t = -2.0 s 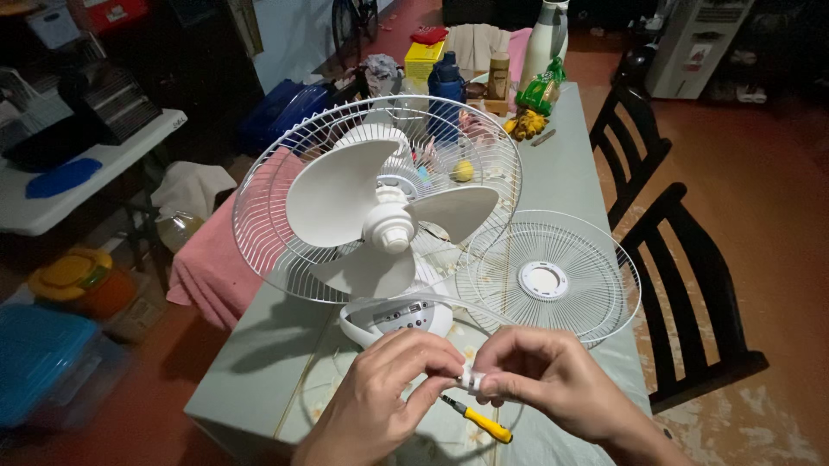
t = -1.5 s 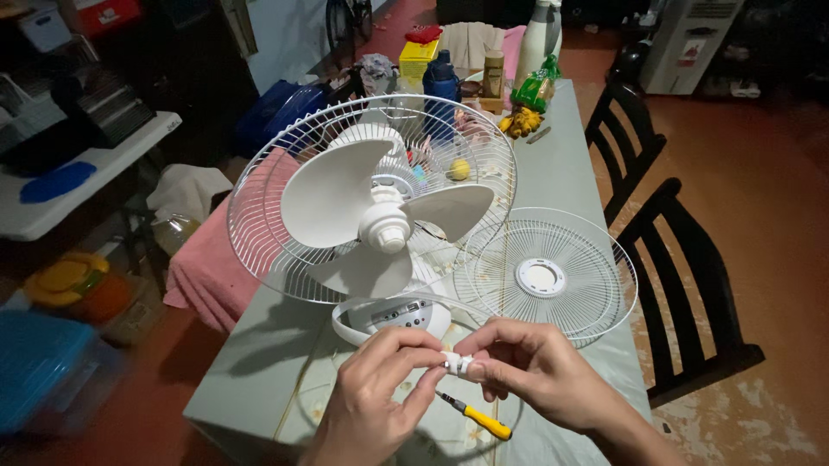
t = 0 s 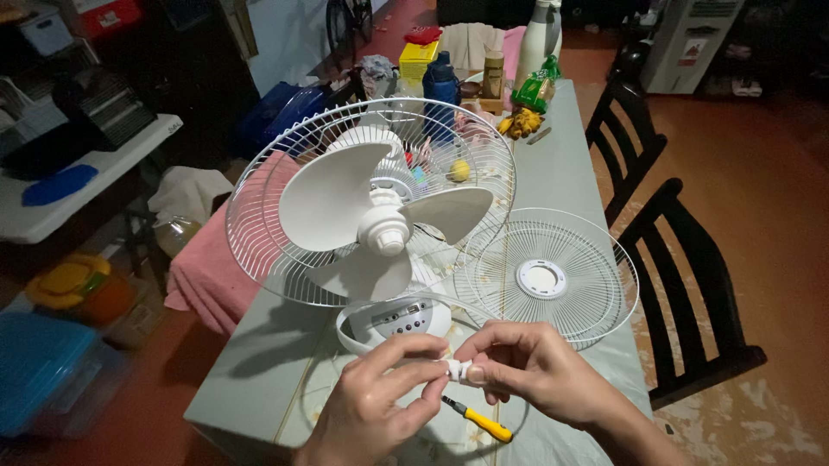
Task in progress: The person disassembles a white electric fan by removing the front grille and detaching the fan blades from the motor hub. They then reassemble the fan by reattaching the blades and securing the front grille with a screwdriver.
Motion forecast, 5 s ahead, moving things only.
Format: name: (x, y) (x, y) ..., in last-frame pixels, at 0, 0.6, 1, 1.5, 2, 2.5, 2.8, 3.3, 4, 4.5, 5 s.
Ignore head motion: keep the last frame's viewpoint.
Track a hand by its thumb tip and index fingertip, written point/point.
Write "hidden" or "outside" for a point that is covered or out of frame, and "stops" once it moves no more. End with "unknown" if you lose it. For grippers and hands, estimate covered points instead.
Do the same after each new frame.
white plastic grille rim ring: (414, 381) (434, 357) (448, 366) (556, 313) (538, 316) (536, 301) (517, 298) (537, 309) (537, 368) (535, 375) (529, 383)
white wire front fan grille: (544, 277) (544, 277) (544, 277) (544, 277) (544, 277) (544, 277) (543, 280) (537, 315) (526, 373) stops
left hand: (440, 386)/(440, 366) (452, 414)/(443, 375) (479, 414)/(457, 386) (586, 389)/(564, 362) (580, 395)/(572, 388) (568, 361)/(553, 355) (565, 364)/(553, 357) (569, 371)/(565, 361) (559, 458)/(551, 439) outside/(541, 465) (473, 418)/(442, 387)
right hand: (470, 367)/(460, 366) (481, 398)/(463, 378) (509, 397)/(496, 378) (604, 368)/(607, 354) (604, 388)/(604, 375) (623, 346)/(640, 327) (582, 330)/(581, 341) (576, 371)/(571, 357) (584, 446)/(564, 446) (610, 430)/(604, 435) (607, 446)/(593, 447)

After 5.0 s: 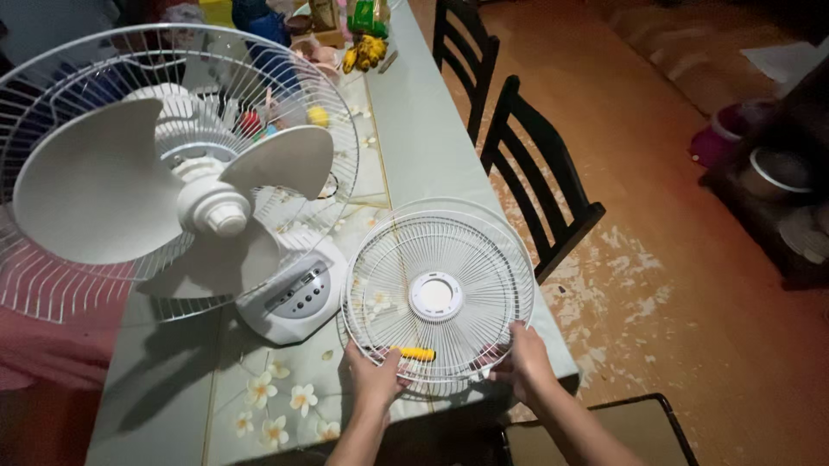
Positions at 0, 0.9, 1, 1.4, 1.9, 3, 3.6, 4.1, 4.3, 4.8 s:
white plastic grille rim ring: (438, 300) (437, 301) (436, 298) (436, 303) (437, 299) (436, 320) (436, 335) (418, 326) (416, 316) (386, 323)
white wire front fan grille: (438, 293) (437, 294) (436, 293) (436, 294) (435, 291) (432, 315) (432, 337) (417, 331) (415, 323) (381, 323)
left hand: (397, 353)/(362, 337) (359, 338)/(368, 339) (361, 338)/(370, 338) (372, 347)/(355, 329) (349, 313)/(333, 288) (336, 314)/(329, 288) (333, 342)/(320, 332) (312, 354)/(305, 354) (299, 361)/(299, 364) (330, 367)/(335, 361)
right hand: (513, 325)/(504, 331) (508, 334)/(512, 319) (510, 331)/(509, 323) (521, 313)/(541, 273) (525, 273)/(525, 239) (516, 264)/(518, 241) (500, 270)/(501, 266) (493, 267)/(493, 264) (498, 244)/(484, 226) (365, 180)/(398, 215)

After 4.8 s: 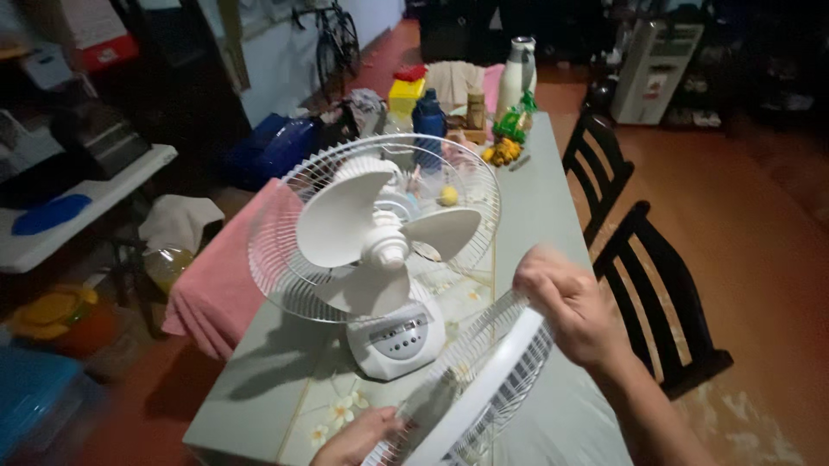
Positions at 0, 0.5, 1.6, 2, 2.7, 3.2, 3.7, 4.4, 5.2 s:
white plastic grille rim ring: (477, 395) (430, 328) (407, 265) (418, 296) (550, 423) (531, 407) (540, 417) (537, 426) (535, 409)
white wire front fan grille: (469, 395) (434, 341) (410, 274) (421, 305) (545, 412) (541, 390) (542, 399) (538, 404) (535, 398)
left hand: (401, 421)/(405, 418) (295, 336)/(339, 330) (277, 216)/(290, 217) (298, 262)/(306, 266) (453, 422)/(453, 406) (456, 422)/(457, 409) (444, 382)/(437, 367) (455, 382)/(445, 386) (451, 363)/(449, 348)
right hand: (520, 270)/(535, 303) (394, 227)/(425, 246) (535, 186)/(519, 184) (538, 223)/(523, 218) (675, 411)/(670, 430) (612, 453)/(614, 463) (638, 402)/(643, 408) (619, 406)/(624, 412) (624, 406)/(627, 411)

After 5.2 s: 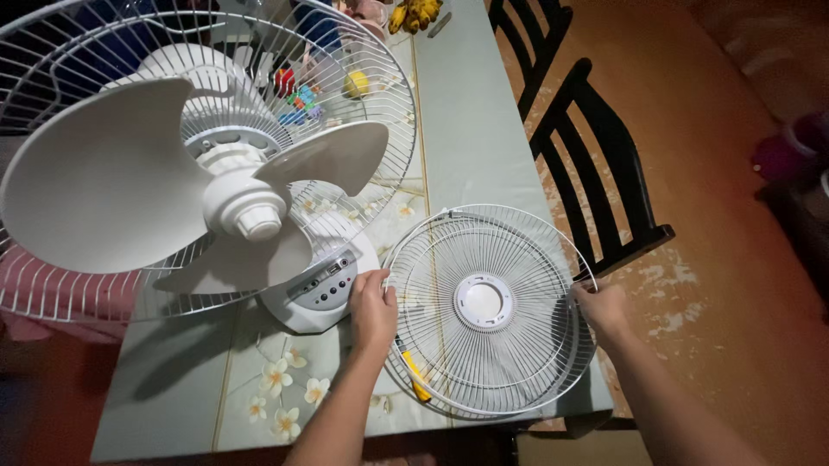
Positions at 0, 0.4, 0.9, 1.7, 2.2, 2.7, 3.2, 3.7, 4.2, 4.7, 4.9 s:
white plastic grille rim ring: (487, 315) (487, 315) (489, 318) (491, 316) (489, 320) (487, 319) (487, 312) (488, 306) (492, 302) (493, 296) (493, 291)
white wire front fan grille: (486, 304) (490, 305) (491, 304) (488, 307) (488, 308) (486, 309) (486, 306) (485, 302) (490, 297) (491, 293) (491, 287)
left hand: (390, 290)/(386, 273) (388, 292)/(386, 275) (388, 289)/(387, 272) (392, 277)/(386, 265) (400, 334)/(386, 312) (400, 338)/(382, 308) (401, 323)/(382, 292) (412, 241)/(403, 243) (418, 227)/(417, 227) (421, 229)/(418, 226) (438, 211)/(427, 204)
right hand: (573, 291)/(576, 293) (578, 270)/(567, 289) (608, 257)/(576, 289) (589, 283)/(588, 270) (589, 289)/(592, 271) (590, 302)/(594, 277) (589, 287)/(596, 268) (585, 282)/(586, 256) (587, 280)/(591, 252) (578, 234)/(577, 235) (583, 234)/(584, 237)

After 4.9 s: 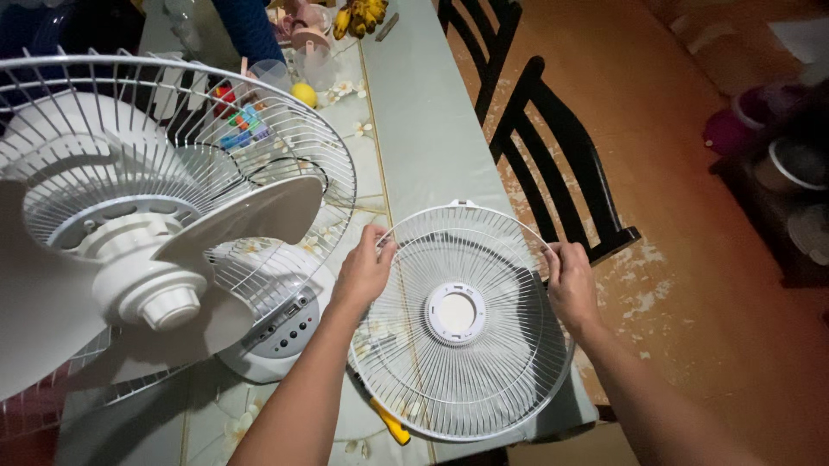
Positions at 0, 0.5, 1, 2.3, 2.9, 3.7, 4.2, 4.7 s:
white plastic grille rim ring: (461, 320) (468, 317) (470, 300) (462, 331) (461, 330) (468, 300) (492, 305) (452, 323)
white wire front fan grille: (459, 316) (464, 314) (466, 301) (466, 331) (465, 331) (466, 312) (485, 328) (454, 343)
left hand: (394, 241)/(382, 232) (440, 212)/(430, 203) (441, 214)/(437, 200) (438, 249)/(462, 219) (431, 256)/(460, 222) (428, 270)/(460, 243) (435, 297)/(443, 281) (459, 310)/(476, 302)
right hand: (548, 250)/(550, 251) (558, 237)/(557, 230) (533, 215)/(531, 208) (486, 227)/(491, 216) (492, 237)/(494, 225) (492, 260)/(491, 241) (474, 292)/(481, 274) (511, 313)/(515, 294)

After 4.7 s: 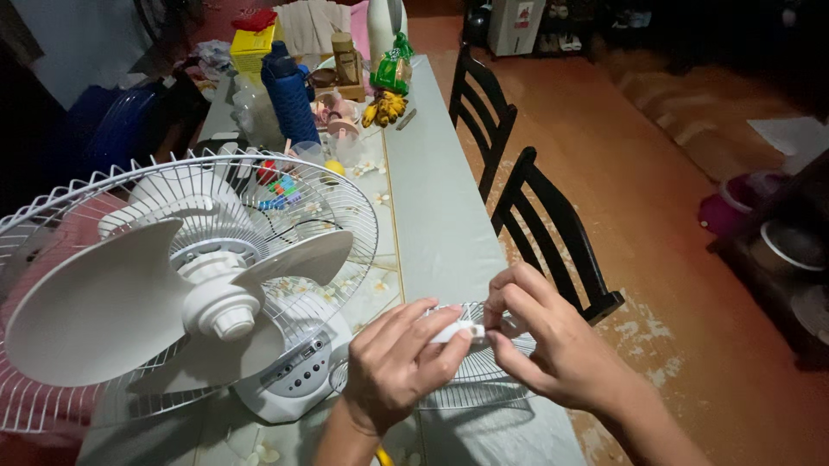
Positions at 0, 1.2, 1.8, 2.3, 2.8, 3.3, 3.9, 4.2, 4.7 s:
white plastic grille rim ring: (447, 347) (476, 285) (502, 327) (482, 335) (462, 348) (433, 350) (454, 359) (465, 351) (479, 334)
white wire front fan grille: (447, 356) (454, 394) (455, 372) (448, 375) stops
left hand: (453, 337)/(464, 328) (429, 241)/(433, 204) (475, 323)/(478, 306) (430, 362)/(430, 329) (442, 360)/(438, 339) (450, 379)/(447, 354) (433, 378)/(431, 362) (423, 377)/(422, 363) (416, 370)/(415, 359)
right hand: (493, 342)/(496, 327) (541, 351)/(533, 345) (545, 357)/(546, 355) (603, 326)/(602, 306) (474, 355)/(467, 335) (482, 365)/(477, 356) (473, 371)/(469, 360) (458, 367)/(464, 354) (446, 377)/(449, 357)

